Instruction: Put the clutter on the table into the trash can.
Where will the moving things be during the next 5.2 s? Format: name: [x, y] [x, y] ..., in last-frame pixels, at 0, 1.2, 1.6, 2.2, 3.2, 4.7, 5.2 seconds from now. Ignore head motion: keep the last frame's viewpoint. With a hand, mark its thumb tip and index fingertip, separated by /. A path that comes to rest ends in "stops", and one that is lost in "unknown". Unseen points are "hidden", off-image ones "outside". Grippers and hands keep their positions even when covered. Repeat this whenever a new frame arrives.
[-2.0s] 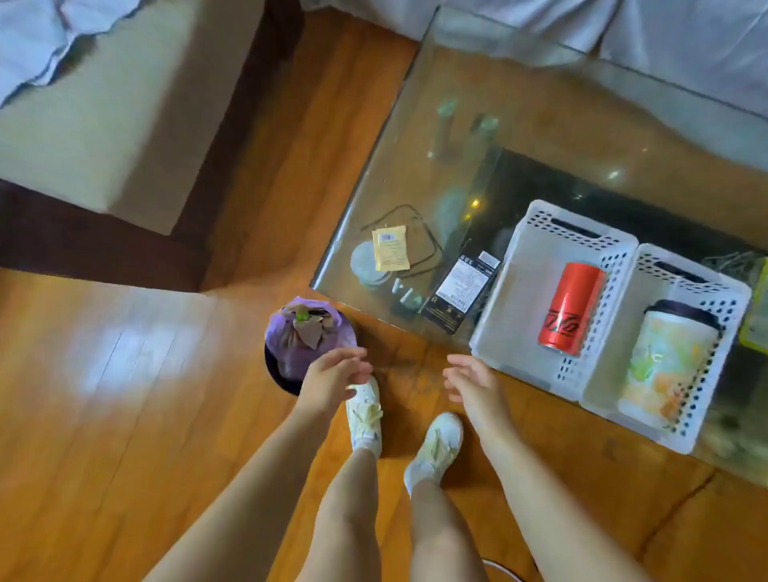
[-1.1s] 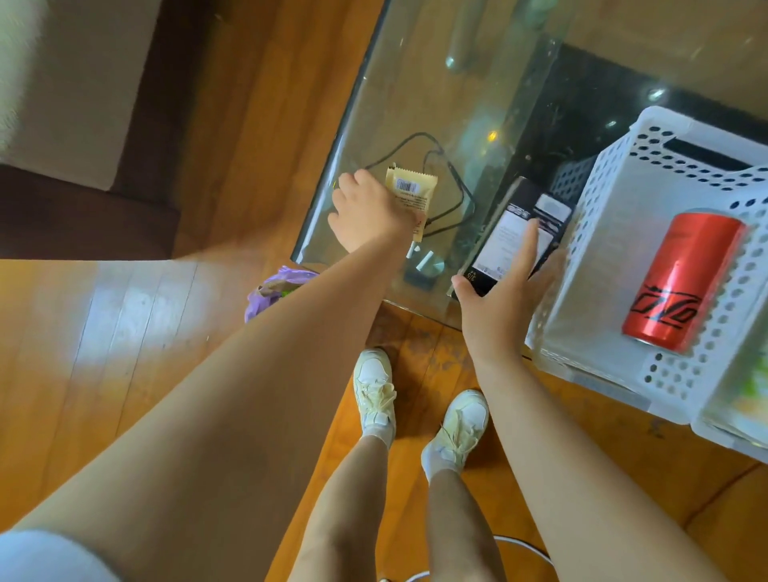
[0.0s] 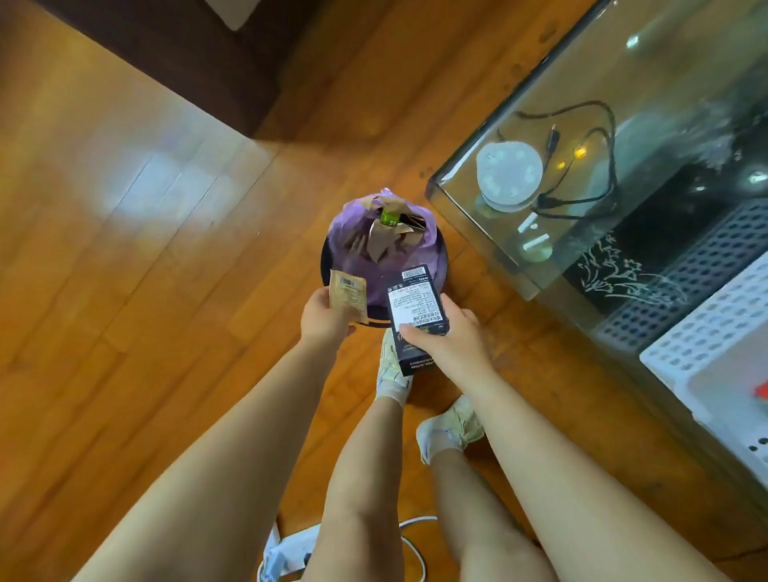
black carton with white label: [416, 316] [373, 291] stops
red soda can: [762, 391] [762, 391] outside outside [581, 373] [363, 265] [363, 265]
paper cup with black lid: outside outside outside outside outside [422, 276] [391, 267]
left hand: [350, 305]/[343, 287] outside outside outside [746, 459]/[647, 340] [325, 252]/[339, 268] [256, 361]/[311, 367]
right hand: [402, 324]/[431, 285] outside outside outside outside [413, 313]/[433, 261] [438, 412]/[444, 384]

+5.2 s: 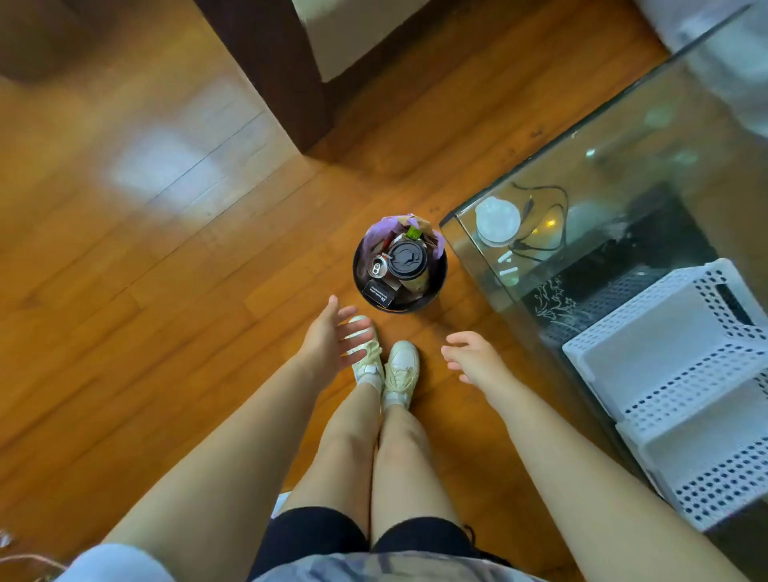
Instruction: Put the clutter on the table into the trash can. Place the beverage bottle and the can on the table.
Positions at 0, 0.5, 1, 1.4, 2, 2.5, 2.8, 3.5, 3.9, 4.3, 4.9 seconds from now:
left hand: [336, 297]/[364, 311] [195, 456]/[225, 448] outside outside outside outside outside outside outside outside outside
right hand: [442, 348]/[445, 337] [447, 437]/[445, 421] [110, 440]/[136, 423] outside/[7, 437] outside outside outside outside outside outside outside

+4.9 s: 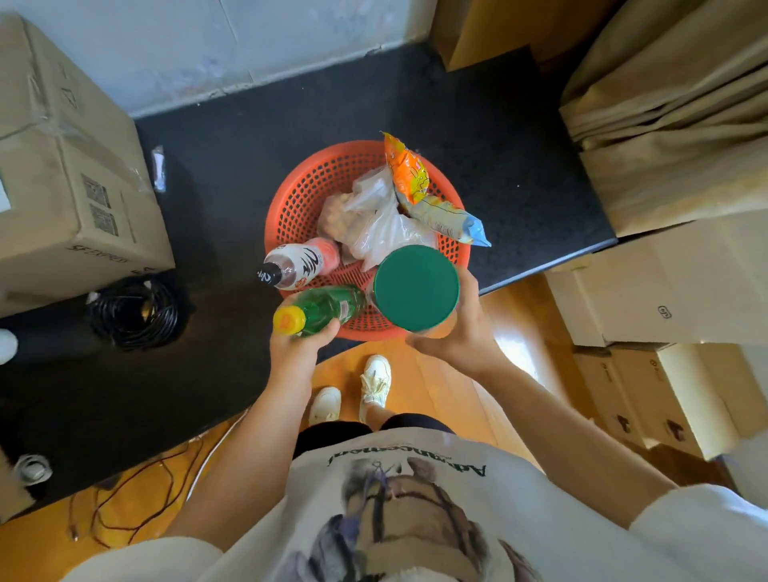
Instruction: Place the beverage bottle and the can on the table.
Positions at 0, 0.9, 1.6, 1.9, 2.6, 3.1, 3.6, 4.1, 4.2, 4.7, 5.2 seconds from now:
green soda bottle with yellow cap: [319, 311] outside outside outside outside outside outside outside outside outside outside
clear nut jar with green lid: [414, 289] outside outside outside outside outside outside outside outside outside outside
left hand: [335, 318]/[317, 300] outside outside outside outside unknown
right hand: [406, 341]/[439, 266] outside outside outside outside outside outside outside outside outside outside

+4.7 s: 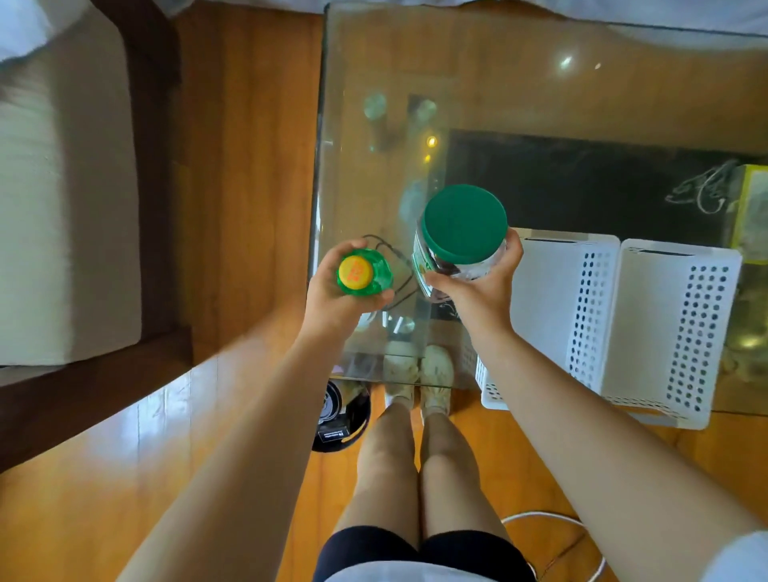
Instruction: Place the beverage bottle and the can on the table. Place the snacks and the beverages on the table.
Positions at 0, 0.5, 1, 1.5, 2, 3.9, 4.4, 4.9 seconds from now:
clear nut jar with green lid: [458, 240] [457, 280] [451, 270] stops
left hand: [390, 302]/[370, 251] [391, 317]/[372, 256] [381, 371]/[336, 325] outside/[365, 580] outside outside outside outside
right hand: [427, 275]/[493, 224] [429, 321]/[489, 270] [469, 369]/[503, 318] [563, 510]/[553, 500] outside outside unknown

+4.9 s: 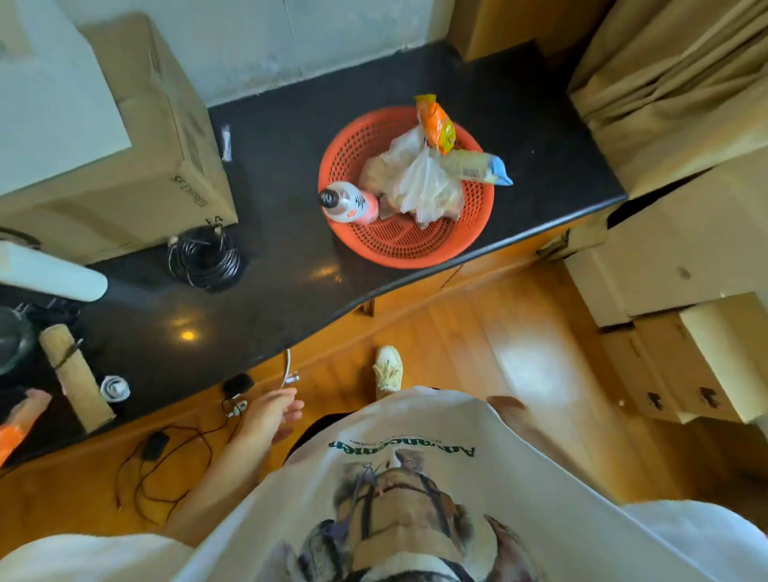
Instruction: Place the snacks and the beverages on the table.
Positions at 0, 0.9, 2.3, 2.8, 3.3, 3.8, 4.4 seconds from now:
pink and white drink bottle with black cap: [349, 203] [346, 202] [352, 270] outside outside outside outside
light blue snack bag: [475, 168] [474, 161] [484, 377] outside outside outside outside
left hand: [288, 391]/[297, 392] [364, 215]/[335, 201] [349, 214]/[385, 233] unknown
right hand: [491, 405]/[487, 403] [460, 160]/[461, 167] [535, 384]/[483, 348] outside outside outside outside

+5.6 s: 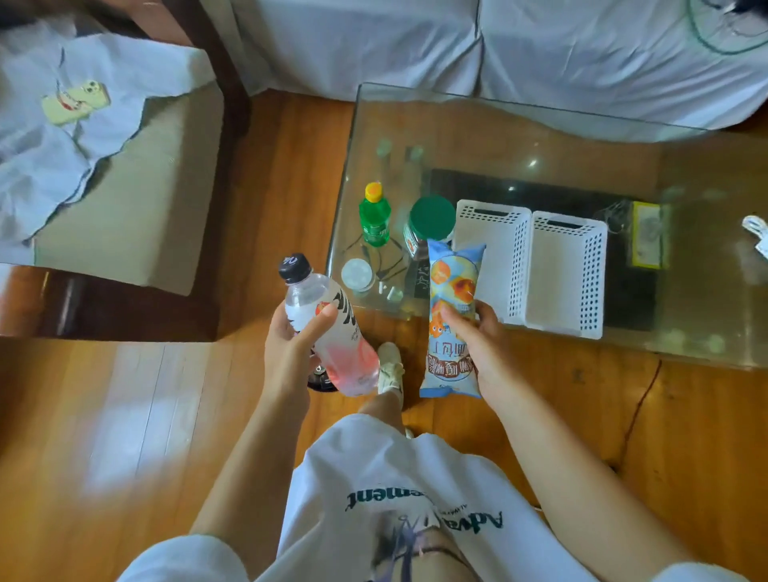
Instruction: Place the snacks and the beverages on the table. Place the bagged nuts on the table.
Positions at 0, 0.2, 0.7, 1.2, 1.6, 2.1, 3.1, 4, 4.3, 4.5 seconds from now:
pink and white drink bottle with black cap: [332, 326] [338, 275] [359, 251] [356, 265] [355, 266] [356, 269] [356, 269] hidden hidden hidden
light blue snack bag: [452, 319] [435, 286] [400, 271] [393, 274] [404, 273] [403, 269] [403, 269] hidden hidden hidden
left hand: [333, 312]/[322, 289] [354, 267]/[336, 255] [378, 264]/[358, 243] [374, 281]/[353, 251] [373, 284]/[351, 252] [381, 283]/[328, 274] outside outside outside outside
right hand: [440, 304]/[450, 300] [419, 291]/[431, 278] [393, 277]/[397, 267] [393, 281]/[393, 273] [403, 278]/[409, 268] [423, 277]/[432, 264] [291, 478]/[290, 470] outside outside outside

